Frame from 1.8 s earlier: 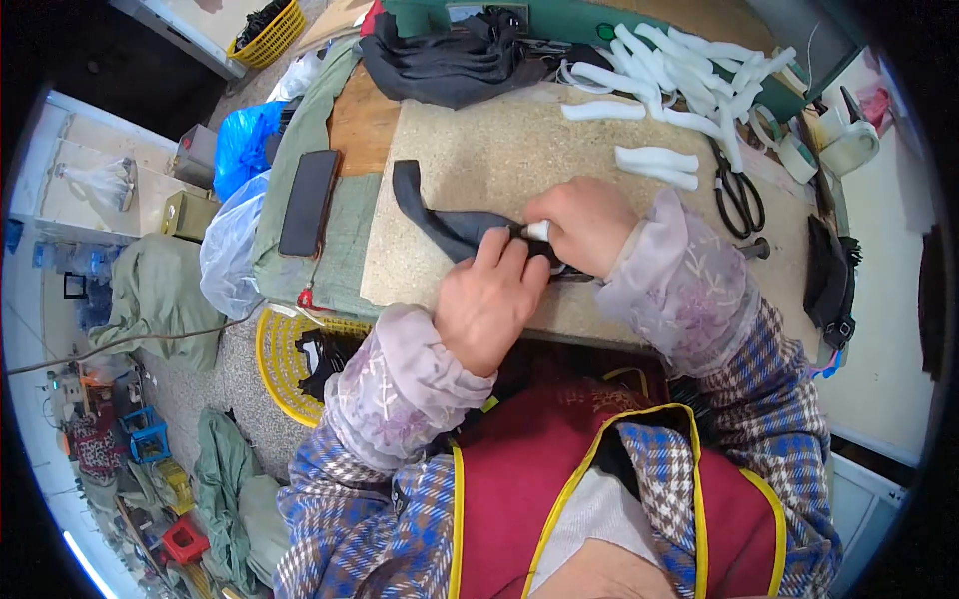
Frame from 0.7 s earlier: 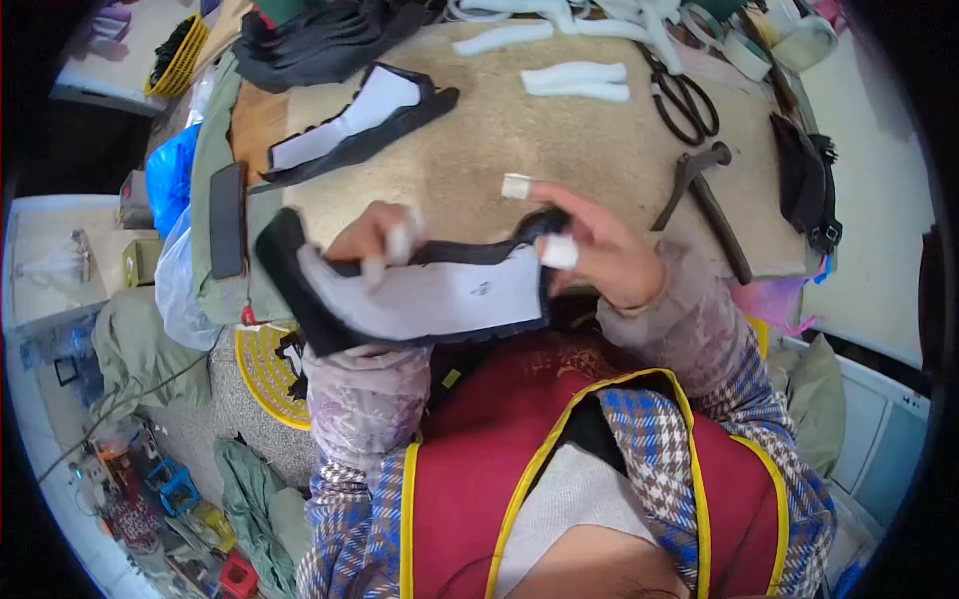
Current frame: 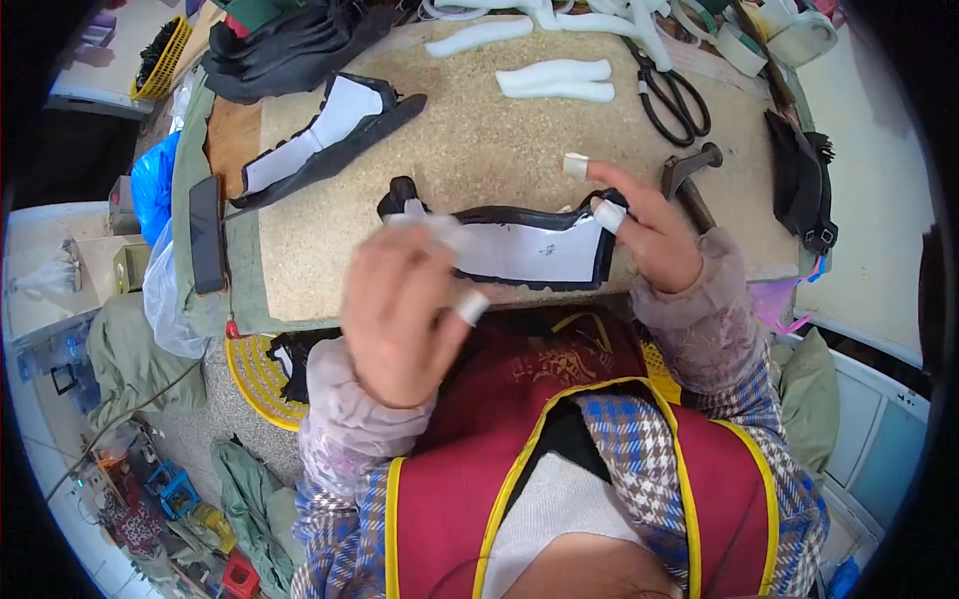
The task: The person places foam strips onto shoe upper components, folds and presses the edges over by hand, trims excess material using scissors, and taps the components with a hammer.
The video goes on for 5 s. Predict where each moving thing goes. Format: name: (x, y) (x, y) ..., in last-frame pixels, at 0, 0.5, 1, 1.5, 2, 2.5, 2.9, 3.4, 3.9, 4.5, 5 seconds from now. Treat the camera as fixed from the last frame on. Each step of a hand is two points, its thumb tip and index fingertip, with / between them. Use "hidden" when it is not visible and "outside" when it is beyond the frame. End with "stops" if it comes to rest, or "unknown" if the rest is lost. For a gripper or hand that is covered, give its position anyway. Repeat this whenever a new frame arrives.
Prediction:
black shoe upper with white lining and buckle: (502, 244) (508, 229) (494, 236) (498, 251) (489, 277) (492, 272) (496, 263) (515, 259) (520, 254) (500, 264) (473, 313)
white foam strip: (557, 90) (552, 88) (574, 27) (546, 139) (481, 241) (482, 234) (486, 225) (500, 220) (509, 220) (511, 215) (476, 273)
white foam strip: (554, 70) (548, 72) (462, 84) (486, 77) stops
left hand: (468, 296)/(450, 238) (479, 285)/(475, 248) (470, 143)/(471, 121) (432, 275)/(440, 245) (442, 326)/(445, 293) (442, 316)/(446, 285) (452, 309)/(447, 277) (473, 276)/(463, 256) (499, 217)/(500, 203) (484, 217)/(483, 198) (475, 208)/(507, 221)
right hand: (592, 212)/(573, 171) (604, 60)/(592, 38) (627, 99)/(600, 76) (627, 193)/(622, 144) (559, 223)/(532, 209) (538, 226)/(529, 205) (548, 206)/(527, 192) (543, 210)/(522, 194) (555, 291)/(537, 270) (560, 276)/(540, 255) (559, 335)/(541, 296)

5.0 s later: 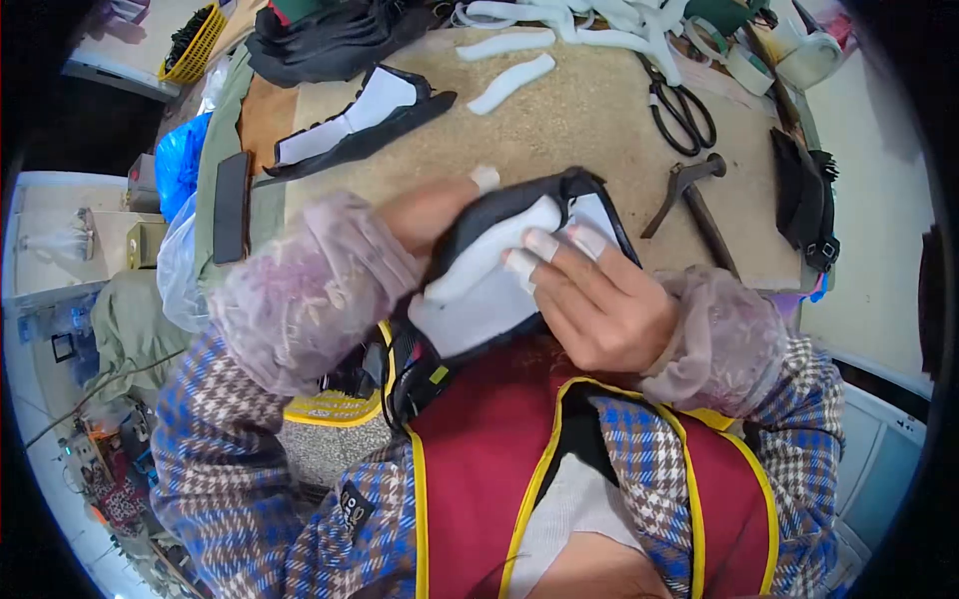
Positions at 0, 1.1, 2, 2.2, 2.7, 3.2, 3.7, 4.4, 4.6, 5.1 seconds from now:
black shoe upper with white lining and buckle: (487, 285) (530, 251) (489, 253) (485, 254) (503, 252) (505, 251) (477, 253) (463, 261) stops
white foam strip: (491, 250) (530, 235) hidden hidden hidden hidden hidden hidden hidden hidden
left hand: (494, 193)/(523, 209) (511, 229)/(510, 207) (515, 272)/(513, 279) (515, 267)/(513, 274) (526, 277)/(526, 276) (535, 284)/(533, 283) (510, 284)/(511, 280) (512, 287)/(511, 274) (512, 285)/(512, 273) (519, 285)/(518, 274)
right hand: (567, 311)/(551, 272) (553, 232)/(549, 193) (560, 245)/(541, 211) (583, 233)/(581, 202) (578, 254)/(596, 249) (586, 262)/(598, 255) (563, 254)/(567, 244) (552, 256)/(557, 242) (554, 257)/(554, 240) (554, 251)/(559, 229)

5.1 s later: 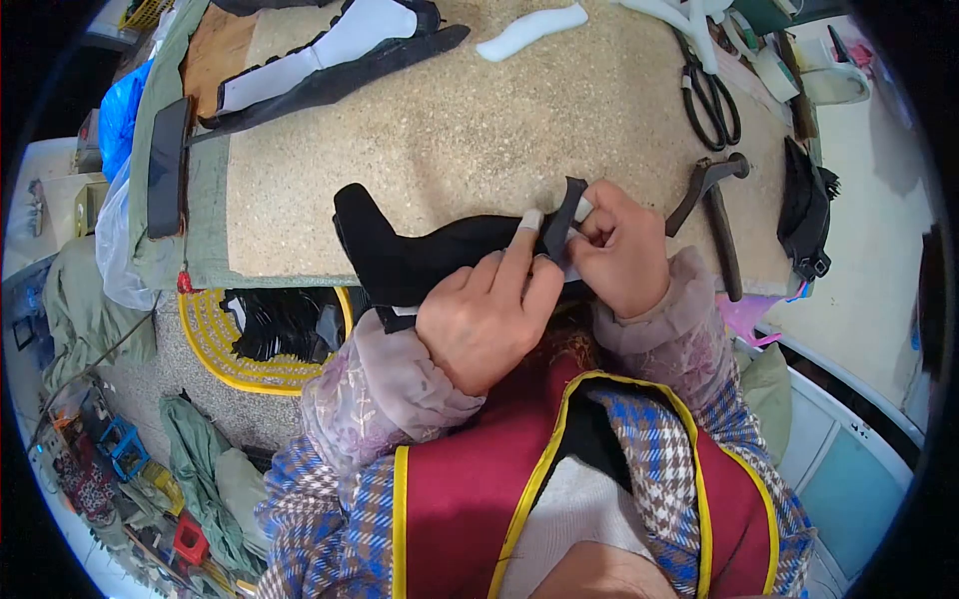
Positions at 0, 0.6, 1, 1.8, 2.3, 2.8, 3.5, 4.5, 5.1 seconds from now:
black shoe upper with white lining and buckle: (462, 246) (466, 249) (458, 255) (465, 247) (490, 245) (519, 222) (489, 227) stops
left hand: (528, 281)/(530, 270) (536, 294)/(547, 265) (539, 296)/(550, 258) (539, 293)/(553, 263) (554, 350)/(576, 322) (510, 250)/(475, 213) (431, 243)/(435, 218) (392, 238)/(417, 208) (392, 229)/(406, 204)
right hand: (565, 238)/(574, 213) (580, 219)/(582, 205) (563, 229)/(558, 215) (578, 211)/(574, 194) (545, 256)/(528, 215) (528, 278)/(533, 259) (507, 268)/(508, 247) (491, 277)/(487, 258) (489, 283)/(475, 267)

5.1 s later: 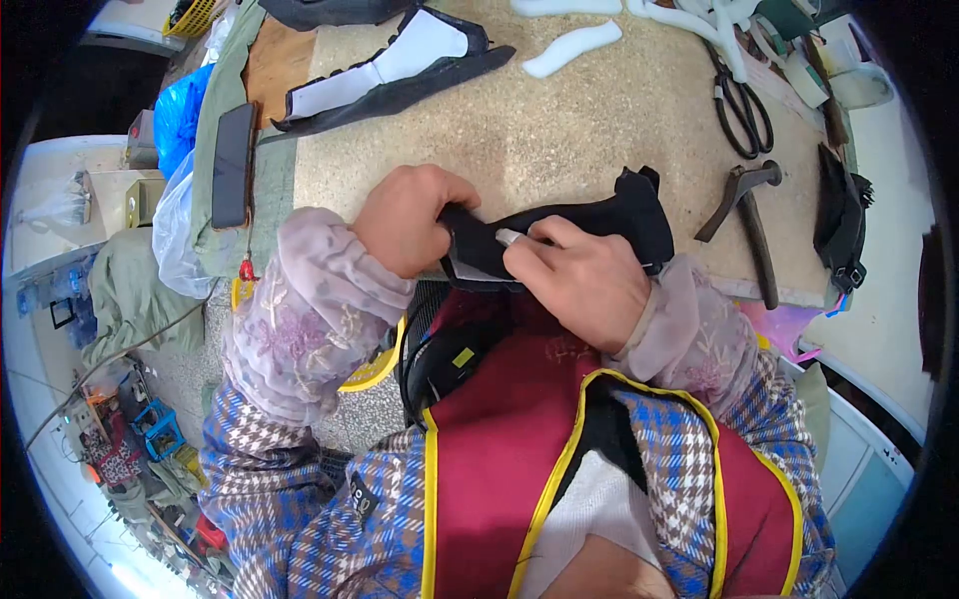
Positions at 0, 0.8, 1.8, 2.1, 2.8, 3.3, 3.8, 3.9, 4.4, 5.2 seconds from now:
black shoe upper with white lining and buckle: (539, 228) (530, 229) (538, 234) (535, 229) (529, 238) (532, 229) (558, 231) (558, 233) (613, 198) (584, 185)
metal hammer with dark wooden handle: (751, 222) (751, 222) (751, 222) (751, 222) (751, 222) (751, 222) (751, 222) (751, 222) (754, 193) (629, 224)
left hand: (450, 228)/(462, 206) (417, 240)/(414, 215) (438, 216)/(440, 199) (441, 238)/(439, 214) (497, 268)/(510, 228) (551, 272)/(550, 260) (504, 278)/(523, 249) (487, 280)/(506, 249) (545, 294)/(567, 259) (559, 308)/(567, 281)
right hand: (536, 279)/(523, 262) (523, 285)/(518, 271) (518, 297)/(512, 279) (520, 299)/(515, 279) (565, 269)/(552, 230) (596, 282)/(575, 208) (626, 256)/(631, 186) (628, 258)/(630, 189) (761, 221)/(769, 175) (600, 239)/(590, 214)

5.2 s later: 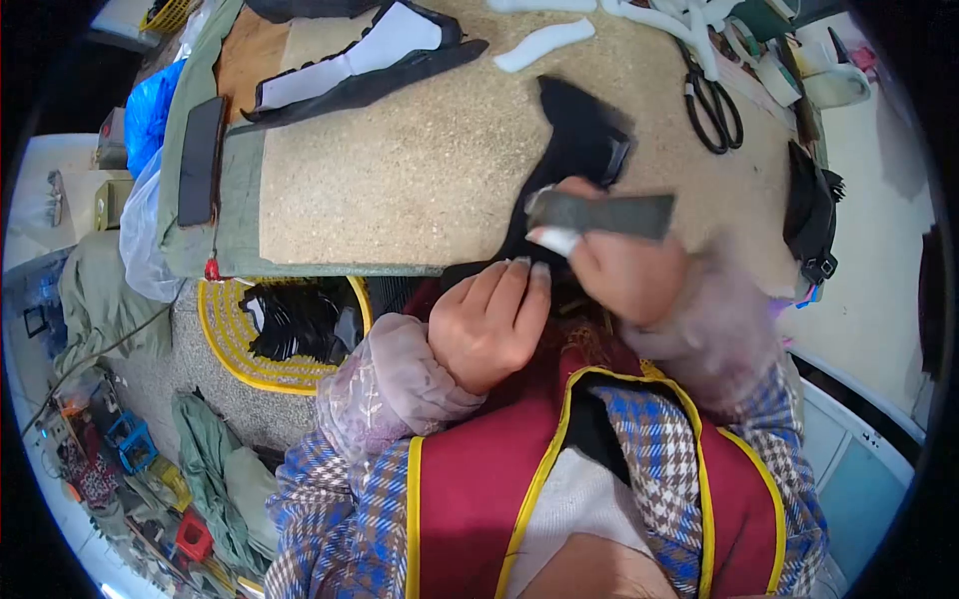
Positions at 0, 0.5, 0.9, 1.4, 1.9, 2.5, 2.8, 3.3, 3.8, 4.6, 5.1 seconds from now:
black shoe upper with white lining and buckle: (551, 177) (542, 198) (530, 204) (543, 187) (540, 164) (514, 173) (538, 170) (534, 163) (511, 190) (503, 191) (497, 181)
metal hammer with dark wooden handle: (596, 214) (662, 149) (590, 163) (631, 116) (700, 134) (707, 191) stops
left hand: (526, 300)/(534, 273) (514, 307)/(526, 271) (506, 290)/(521, 257) (486, 281)/(515, 255) (477, 259)/(491, 244) (503, 209)/(498, 142) (501, 196)/(505, 146) (506, 179)/(512, 149) (498, 221)/(489, 181) (497, 239)/(489, 186) (481, 222)/(472, 180)
right hand: (567, 230)/(557, 206) (604, 180)/(585, 157) (565, 179)/(573, 184) (578, 149)/(584, 146) (708, 153)/(707, 112) (607, 245)/(591, 188) (592, 206)/(580, 165) (558, 225)/(554, 180) (626, 201)/(594, 211) (612, 236)/(589, 243) (621, 223)/(597, 235)

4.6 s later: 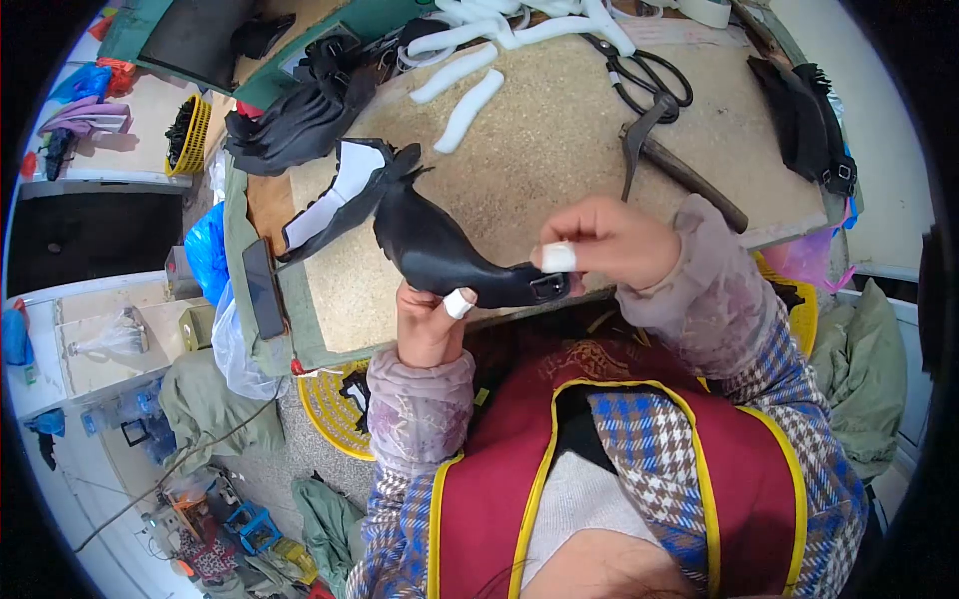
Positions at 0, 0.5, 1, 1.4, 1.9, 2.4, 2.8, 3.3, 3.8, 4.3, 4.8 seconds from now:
black shoe upper with white lining and buckle: (450, 262) (442, 256) (443, 268) (438, 264) (434, 265) (509, 263) (510, 305) (547, 244) (550, 253) (560, 254) (804, 95)
left hand: (464, 296)/(448, 259) (452, 287)/(435, 259) (486, 296)/(462, 267) (482, 292)/(461, 267) (490, 294)/(466, 271) (544, 326)/(545, 288) (505, 262)/(505, 278) (520, 254)/(531, 275) (548, 274)/(552, 287) (531, 265)/(543, 280) (578, 382)/(606, 344)
right hand: (542, 263)/(534, 274) (540, 251)/(534, 266) (530, 290)/(530, 293) (533, 281)/(531, 289) (536, 288)/(528, 280) (540, 269)/(538, 280) (542, 331)/(565, 313) (596, 268)/(569, 270) (593, 267)/(567, 272) (594, 276)/(572, 280) (813, 77)/(817, 70)

